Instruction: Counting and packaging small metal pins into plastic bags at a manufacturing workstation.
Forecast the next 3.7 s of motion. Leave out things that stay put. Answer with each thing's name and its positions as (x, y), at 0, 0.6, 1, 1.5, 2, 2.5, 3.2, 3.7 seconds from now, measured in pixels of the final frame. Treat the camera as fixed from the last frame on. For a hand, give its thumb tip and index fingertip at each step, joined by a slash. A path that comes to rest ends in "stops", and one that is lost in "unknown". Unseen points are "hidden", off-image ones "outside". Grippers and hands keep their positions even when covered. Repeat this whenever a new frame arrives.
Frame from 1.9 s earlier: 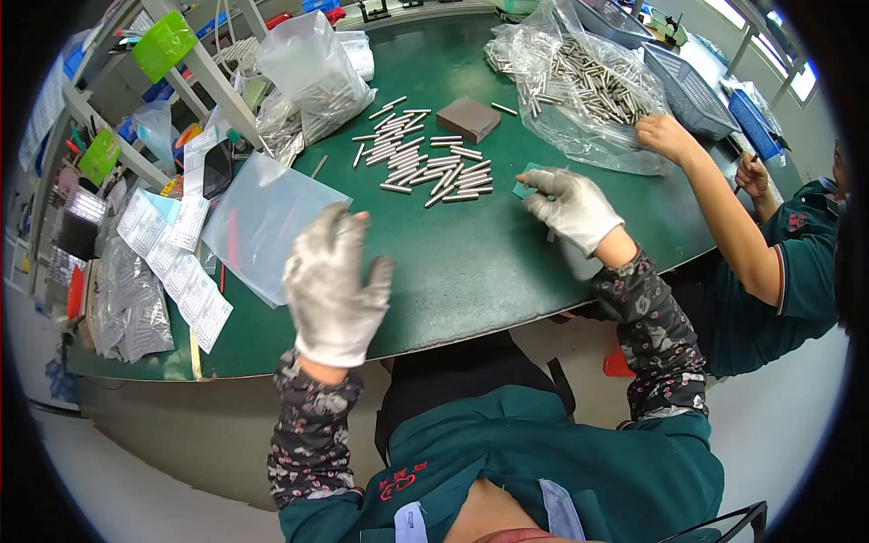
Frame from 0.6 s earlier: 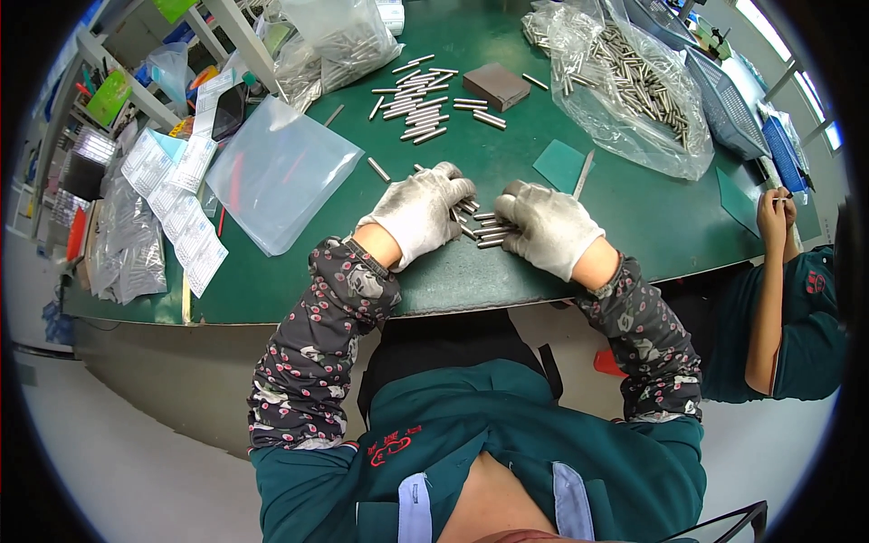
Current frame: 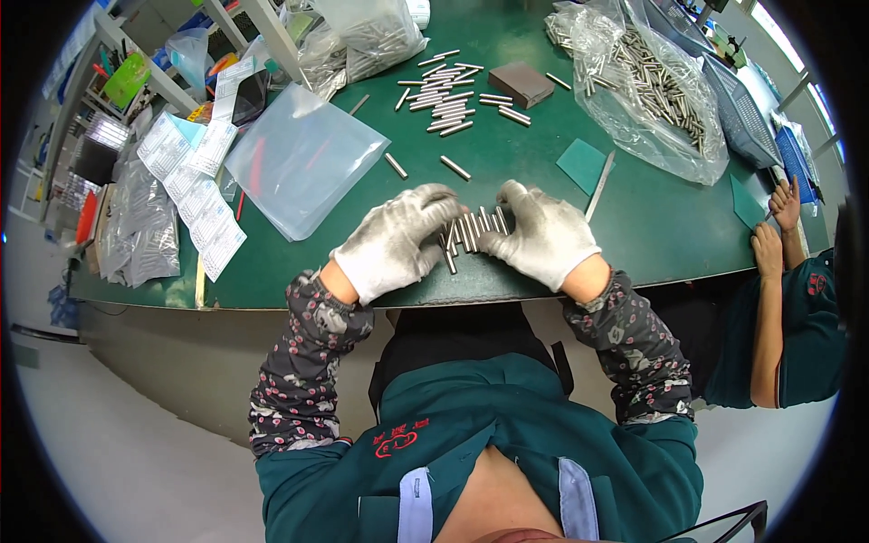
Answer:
bunch of metal pins: (472, 232) (462, 235) (461, 236) (463, 238) (466, 240) (464, 238) (465, 247) (467, 252)
left hand: (433, 255)/(470, 223) (444, 275)/(436, 204) (429, 280)/(428, 214) (446, 269)/(452, 217) (395, 180)/(410, 170) (413, 263)/(413, 211) (439, 275)/(446, 221) (450, 153)/(445, 127)
right hand: (491, 242)/(513, 209) (479, 268)/(464, 206) (487, 277)/(474, 207) (477, 267)/(474, 205) (461, 169)/(460, 158) (512, 256)/(509, 201) (493, 274)/(489, 231) (525, 128)/(527, 121)

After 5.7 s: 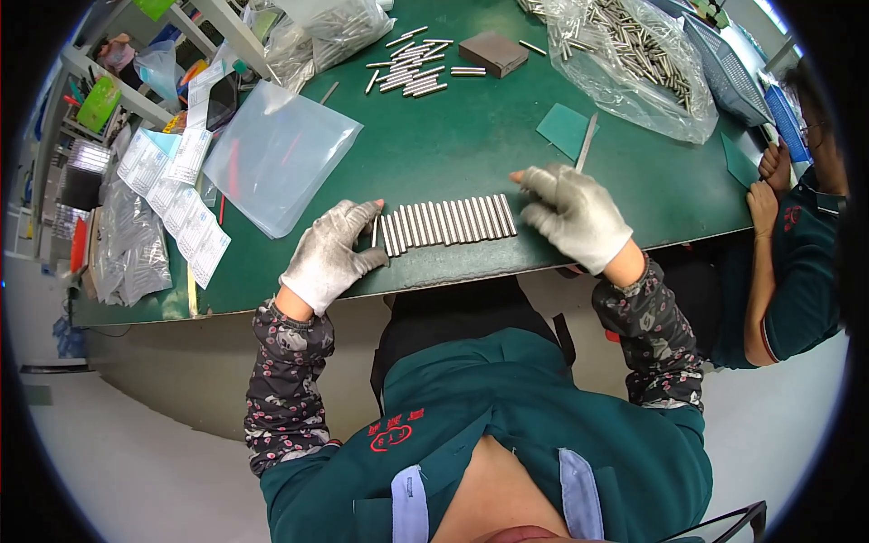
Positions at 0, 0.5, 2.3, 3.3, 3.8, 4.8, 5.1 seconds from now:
bunch of metal pins: (445, 224) (451, 222) (454, 219) (428, 218) (450, 276) (428, 221) (418, 207)
small green square sheet: (563, 130) (563, 130) (515, 124) (565, 131) stops
left hand: (375, 260)/(378, 207) (392, 259)/(395, 207) (385, 242)/(380, 230) (433, 236)/(426, 224) (427, 279)/(481, 271) (457, 240)/(442, 187) (448, 221)/(435, 177)
right hand: (538, 203)/(529, 160) (512, 239)/(503, 187) (518, 169)/(503, 117) (435, 233)/(427, 206) (443, 287)/(441, 265) (446, 237)/(435, 197) (438, 217)/(430, 183)

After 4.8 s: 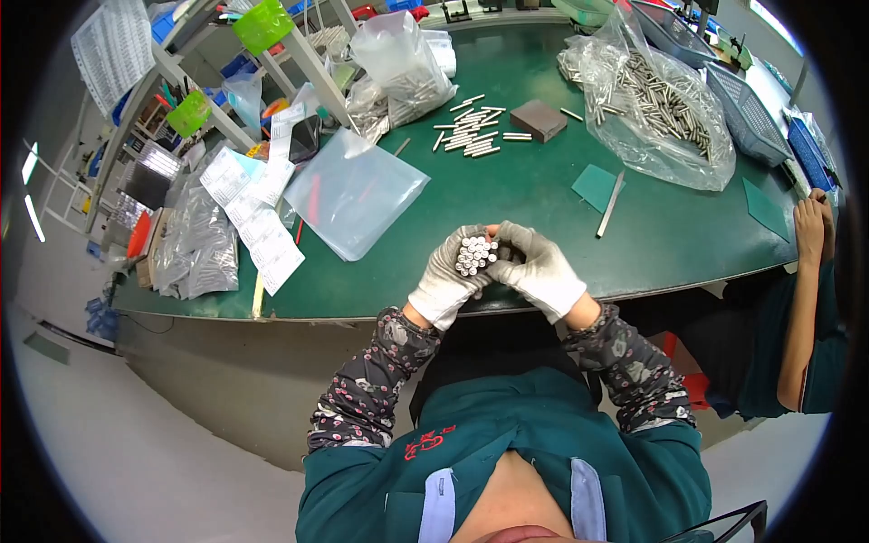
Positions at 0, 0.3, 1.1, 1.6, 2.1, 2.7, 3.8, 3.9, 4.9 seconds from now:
bunch of metal pins: (475, 254) (468, 243) (473, 242) hidden hidden (467, 236) (494, 198) (495, 198) (510, 192)
brown sanding block: (539, 119) (539, 119) (531, 114) (482, 234) (476, 231) (503, 196) (534, 185) (534, 185) (525, 211)
left hand: (498, 274)/(488, 230) (492, 260)/(483, 223) (495, 266)/(482, 227) (495, 259)/(485, 225) (495, 258)/(485, 228) (493, 260)/(482, 222) (500, 224)/(488, 171) (500, 224)/(488, 172) (522, 222)/(526, 166)
right hand: (489, 269)/(482, 237) (483, 255)/(479, 226) (521, 138)/(539, 104) (517, 246)/(492, 200) (509, 238)/(489, 199) (476, 230)/(498, 184) (485, 172)/(481, 174) (485, 172)/(481, 175) (511, 178)/(521, 175)

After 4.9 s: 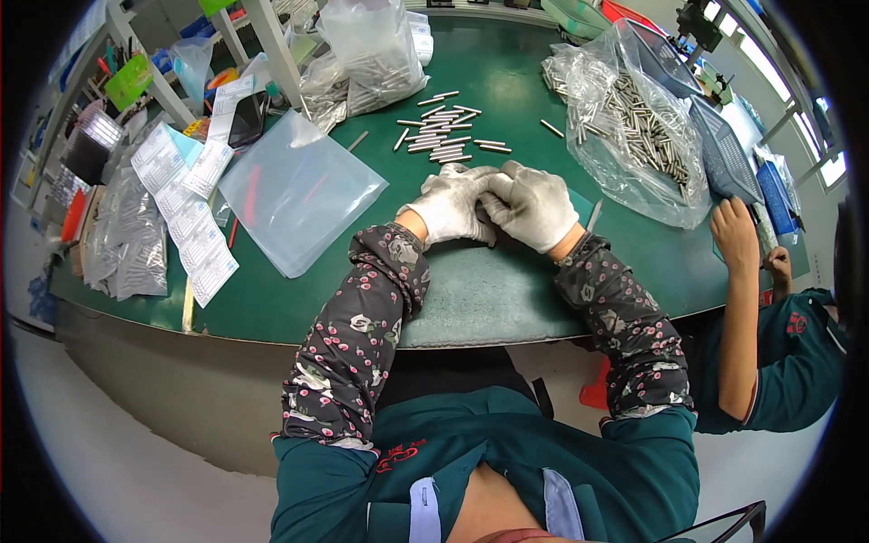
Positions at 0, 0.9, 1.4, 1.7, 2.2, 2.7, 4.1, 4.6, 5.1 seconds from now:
bunch of metal pins: (485, 213) hidden hidden hidden (522, 199) (503, 208) (474, 231) (463, 247) (392, 269)
brown sanding block: (492, 229) (505, 224) (500, 235) (496, 220) (488, 194) (510, 201) stops
left hand: (488, 242)/(499, 180) (497, 239)/(501, 190) (500, 243)/(499, 191) (493, 239)/(496, 187) (486, 239)/(485, 147) (519, 248)/(512, 176) (473, 195)/(474, 181) (306, 240)/(282, 214) (290, 244)/(304, 222)
right hand: (485, 195)/(496, 192) (490, 189)/(503, 190) (496, 185)/(509, 190) (489, 188)/(499, 193) (519, 164)/(520, 179) (507, 176)/(495, 179) (475, 190)/(468, 202) (444, 208)/(447, 221) (365, 239)/(353, 245)

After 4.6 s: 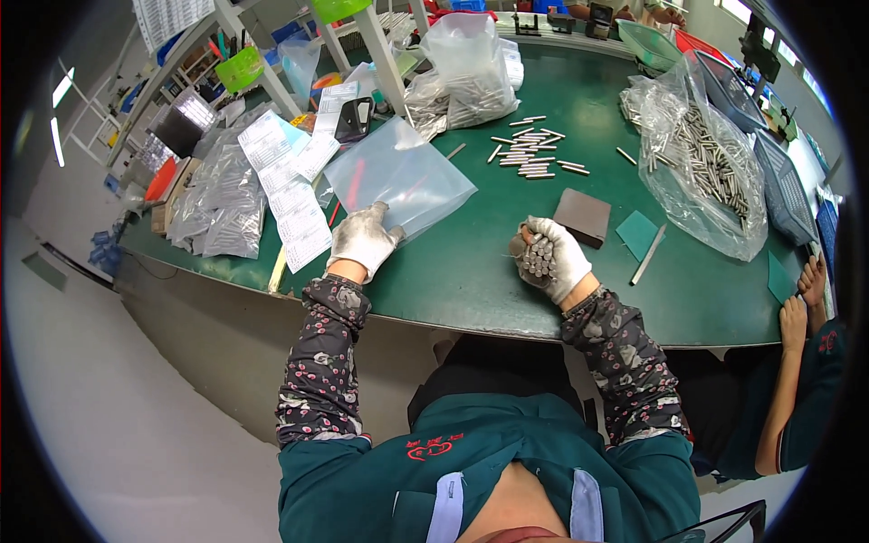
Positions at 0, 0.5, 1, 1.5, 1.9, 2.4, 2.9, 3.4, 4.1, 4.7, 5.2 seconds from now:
bunch of metal pins: (539, 257) (474, 270) (478, 274) (485, 274) (478, 277) (460, 231) (402, 185) (387, 228) (390, 183) (423, 185) (406, 192)
brown sanding block: (581, 217) (581, 217) (581, 217) (581, 217) (581, 217) (581, 217) (581, 217) (581, 217) (581, 217) (646, 186) (654, 196)
clear plastic bag: (399, 176) (410, 194) (404, 205) (403, 200) (410, 199) (408, 183) (391, 186) (377, 162) (384, 134) (453, 217) (413, 228)
left hand: (399, 234)/(379, 209) (386, 232)/(402, 215) (416, 258)/(414, 253) (413, 257)/(406, 252) (410, 237)/(392, 236) (442, 252)/(435, 242) (361, 182)/(352, 174) (308, 107)/(312, 93) (302, 95)/(287, 84) (458, 310)/(480, 280) (365, 240)/(370, 236)
right hand: (526, 218)/(528, 230) (454, 237)/(442, 242) (459, 235)/(445, 239) (465, 240)/(448, 241) (456, 242)/(442, 241) (449, 203)/(441, 214) (409, 190)/(412, 180) (410, 99)/(405, 96) (539, 184)/(540, 142) (642, 206)/(656, 182) (585, 181)/(579, 174)

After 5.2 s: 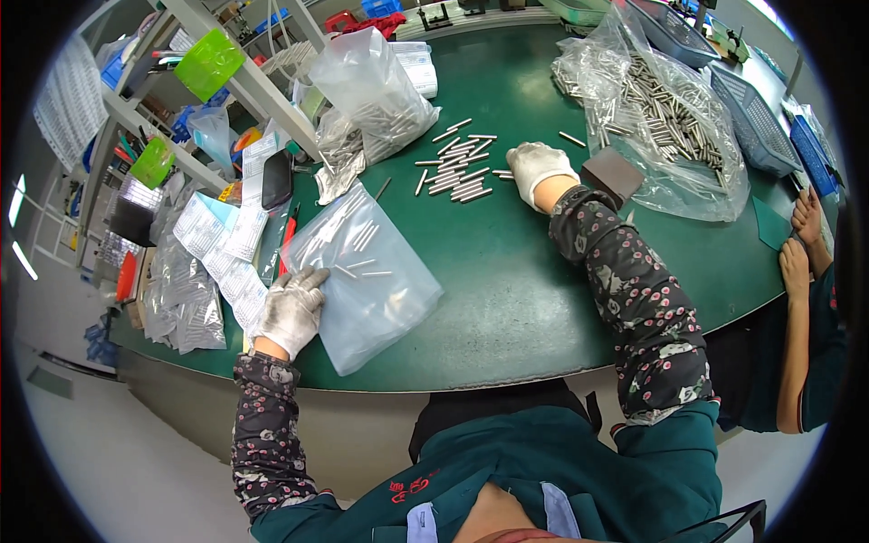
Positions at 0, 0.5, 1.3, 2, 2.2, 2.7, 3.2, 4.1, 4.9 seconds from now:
bunch of metal pins: (345, 240) (327, 237) stops
bunch of metal pins: (460, 178) (458, 186) (493, 294) (493, 310) stops
clear plastic bag: (361, 276) (336, 271) stops
left hand: (316, 305)/(319, 299) (426, 192)/(429, 174) (465, 298)/(473, 276) (490, 344)/(477, 276) (490, 340)/(480, 285) (483, 323)/(472, 273) (440, 187)/(421, 159) (445, 256)/(456, 241) (430, 292)/(440, 247)
right hand: (528, 178)/(521, 171) (488, 206)/(477, 196) (528, 300)/(529, 291) (510, 328)/(501, 272) (510, 332)/(504, 282) (502, 308)/(507, 263) (504, 173)/(497, 164) (565, 284)/(568, 278) (542, 181)/(521, 167)

